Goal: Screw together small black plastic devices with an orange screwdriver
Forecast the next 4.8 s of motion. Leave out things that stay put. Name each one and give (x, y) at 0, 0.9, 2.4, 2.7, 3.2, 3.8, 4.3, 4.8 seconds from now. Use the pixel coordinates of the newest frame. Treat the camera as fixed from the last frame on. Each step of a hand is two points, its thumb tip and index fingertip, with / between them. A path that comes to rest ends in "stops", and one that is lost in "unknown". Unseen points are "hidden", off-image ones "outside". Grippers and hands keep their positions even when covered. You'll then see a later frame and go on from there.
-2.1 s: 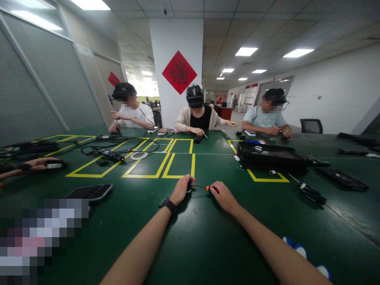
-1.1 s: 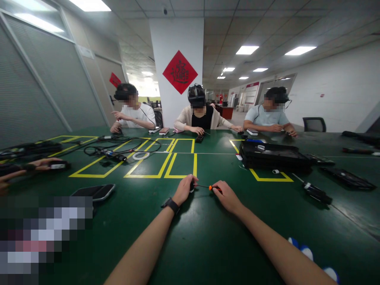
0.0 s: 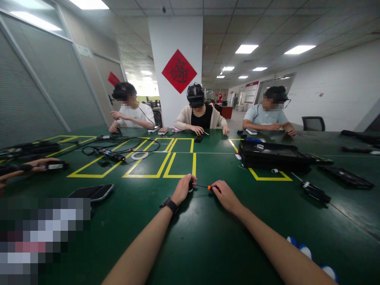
left hand: (190, 174)/(198, 181) (190, 174)/(197, 181) (190, 175)/(197, 181) (191, 175)/(197, 181) (191, 175)/(198, 181) (190, 175)/(197, 180) (188, 174)/(193, 181) (200, 187)/(196, 184)

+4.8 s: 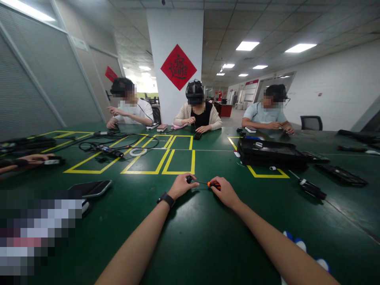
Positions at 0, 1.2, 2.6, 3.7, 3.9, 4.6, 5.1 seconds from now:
orange-handled screwdriver: (210, 184) hidden (190, 207) stops
small black plastic device: (189, 180) (206, 187) (212, 179) (307, 195) (307, 190) (309, 195) (309, 195)
left hand: (198, 183)/(195, 180) (204, 175)/(207, 170) (188, 181)/(184, 182) (183, 174)/(182, 176) (182, 173)/(181, 173) (203, 174)/(205, 171) (205, 176)/(203, 169)
right hand: (213, 187)/(211, 184) (204, 193)/(203, 180) (216, 184)/(214, 177) (312, 197)/(306, 192) (309, 190)/(308, 186) (203, 179)/(204, 177) (208, 175)/(206, 176)

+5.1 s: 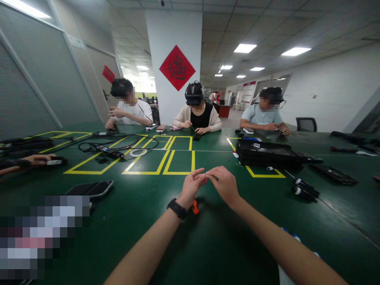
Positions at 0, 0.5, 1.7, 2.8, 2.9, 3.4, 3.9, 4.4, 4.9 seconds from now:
small black plastic device: (303, 192) (303, 192) (303, 192) (297, 186) (295, 185) (241, 190) (186, 165) (144, 177) (144, 177)
small black plastic device: (308, 187) (308, 187) (308, 187) (301, 181) (291, 181) (243, 181) (189, 160) (149, 168) (153, 170)
left hand: (206, 176)/(204, 169) (204, 182)/(202, 172) (200, 185)/(199, 179) (200, 184)/(199, 179) (200, 184)/(199, 179) (202, 185)/(200, 179) (202, 191)/(204, 180) (199, 190)/(205, 181) (197, 186)/(201, 179)
right hand: (209, 175)/(207, 176) (269, 179)/(268, 178) (311, 194)/(312, 194) (292, 182)/(300, 176) (287, 182)/(294, 176) (238, 190)/(237, 179) (183, 166)/(188, 160) (136, 180)/(142, 169) (177, 181)/(176, 173)

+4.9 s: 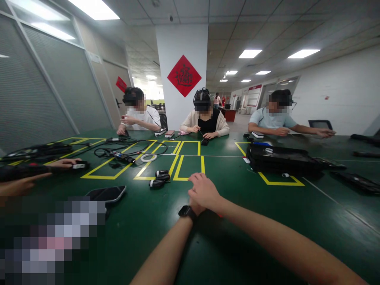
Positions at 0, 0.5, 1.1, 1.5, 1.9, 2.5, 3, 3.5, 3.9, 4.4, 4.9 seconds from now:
orange-handled screwdriver: (220, 215) (220, 195) (222, 195) (234, 181) (236, 186) (236, 191) (232, 189) (226, 192) stops
small black plastic device: (157, 184) (168, 180) (181, 177) (190, 174) (220, 191) (219, 190) (202, 183) stops
left hand: (208, 193)/(212, 186) (177, 176)/(162, 169) (163, 182)/(146, 178) (195, 178)/(185, 166) (224, 199)/(222, 185) (225, 191)/(225, 182) (208, 179)/(208, 180) (198, 174)/(204, 178) (200, 176)/(204, 181) (209, 182)/(207, 184) (211, 183)/(208, 185)
right hand: (189, 188)/(188, 179) (221, 200)/(218, 197) (222, 199)/(219, 197) (230, 184)/(227, 190) (226, 188)/(226, 196) (223, 188)/(222, 187) (219, 195)/(223, 198) (222, 196)/(217, 191) (223, 194)/(219, 194) (223, 194)/(222, 193) (225, 193)/(222, 191)

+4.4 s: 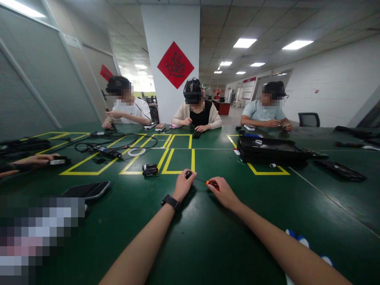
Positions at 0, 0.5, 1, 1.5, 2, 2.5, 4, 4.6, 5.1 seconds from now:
left hand: (196, 174)/(195, 176) (198, 175)/(195, 177) (195, 172)/(195, 176) (189, 169)/(194, 175) (194, 171)/(195, 176) (196, 173)/(195, 174) stops

